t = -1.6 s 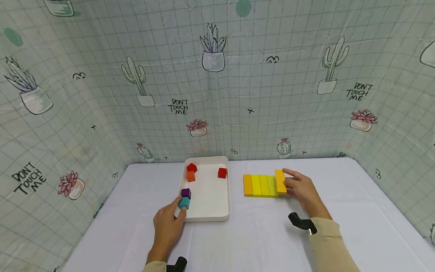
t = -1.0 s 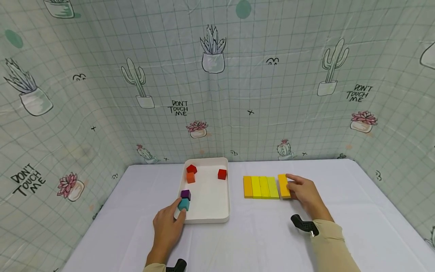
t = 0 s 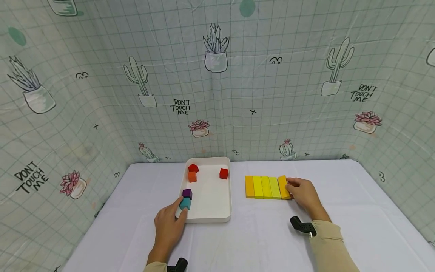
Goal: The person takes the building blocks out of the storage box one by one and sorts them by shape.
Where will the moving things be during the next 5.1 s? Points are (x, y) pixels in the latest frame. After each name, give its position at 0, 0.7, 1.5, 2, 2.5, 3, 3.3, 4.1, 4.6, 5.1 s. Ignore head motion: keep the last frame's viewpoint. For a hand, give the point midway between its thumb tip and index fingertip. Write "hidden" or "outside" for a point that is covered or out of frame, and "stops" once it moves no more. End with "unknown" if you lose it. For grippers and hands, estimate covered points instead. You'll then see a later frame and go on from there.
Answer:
right hand: (287, 182) (287, 183) (288, 180) (286, 175) (279, 175) (269, 176) (259, 178) (235, 168) (229, 165) (225, 167)

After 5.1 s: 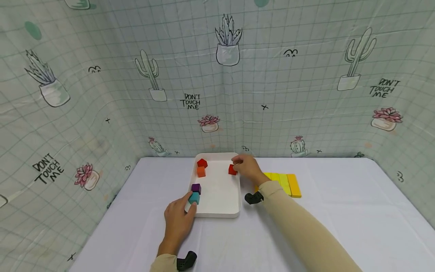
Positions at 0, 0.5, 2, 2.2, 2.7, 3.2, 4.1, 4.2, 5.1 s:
red cube: (232, 170) (232, 170) (231, 166) (233, 166) (240, 168) (243, 172) (253, 184) (253, 186) (257, 196)
right hand: (235, 163) (233, 165) (233, 163) (236, 163) (244, 165) (247, 168) (255, 179) (256, 181) (259, 191)

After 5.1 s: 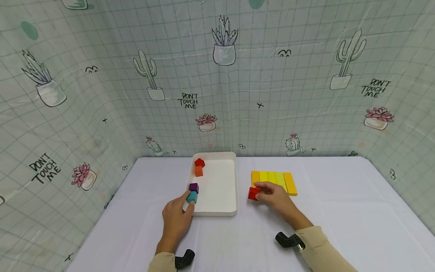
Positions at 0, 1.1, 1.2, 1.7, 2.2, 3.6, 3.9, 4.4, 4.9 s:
red cube: (254, 194) (257, 204) stops
right hand: (256, 189) (258, 199) (258, 199) (259, 202) (259, 203) (261, 191) (259, 185) (241, 177) (220, 174)

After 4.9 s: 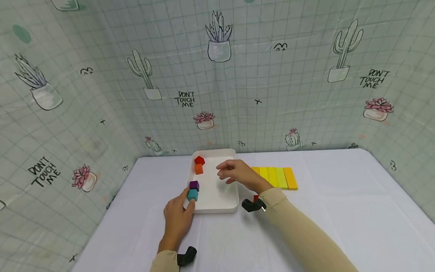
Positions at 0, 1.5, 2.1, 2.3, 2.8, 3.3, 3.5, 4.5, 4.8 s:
purple cube: (194, 185) (194, 185) (194, 186) (194, 186) (194, 185) (195, 184) (195, 184) (206, 175) (210, 174)
right hand: (220, 171) (198, 181) (196, 184) (196, 184) (197, 183) (199, 182) (199, 183) (208, 173) (212, 172)

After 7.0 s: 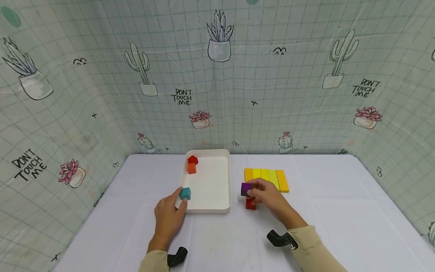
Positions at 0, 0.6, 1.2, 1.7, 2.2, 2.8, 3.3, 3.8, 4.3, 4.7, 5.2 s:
purple cube: (247, 190) (256, 193) (262, 199) stops
right hand: (248, 187) (258, 190) (263, 196) (262, 200) (261, 200) (261, 200) (262, 201) (262, 201) (263, 201) (264, 191) (246, 180)

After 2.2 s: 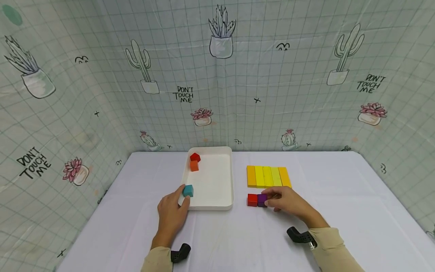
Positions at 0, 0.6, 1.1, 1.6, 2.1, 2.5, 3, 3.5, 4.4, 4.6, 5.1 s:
right hand: (264, 198) (264, 198) (264, 199) (264, 199) (265, 199) (266, 188) (248, 178) (226, 171) (202, 176) (200, 179) (195, 185)

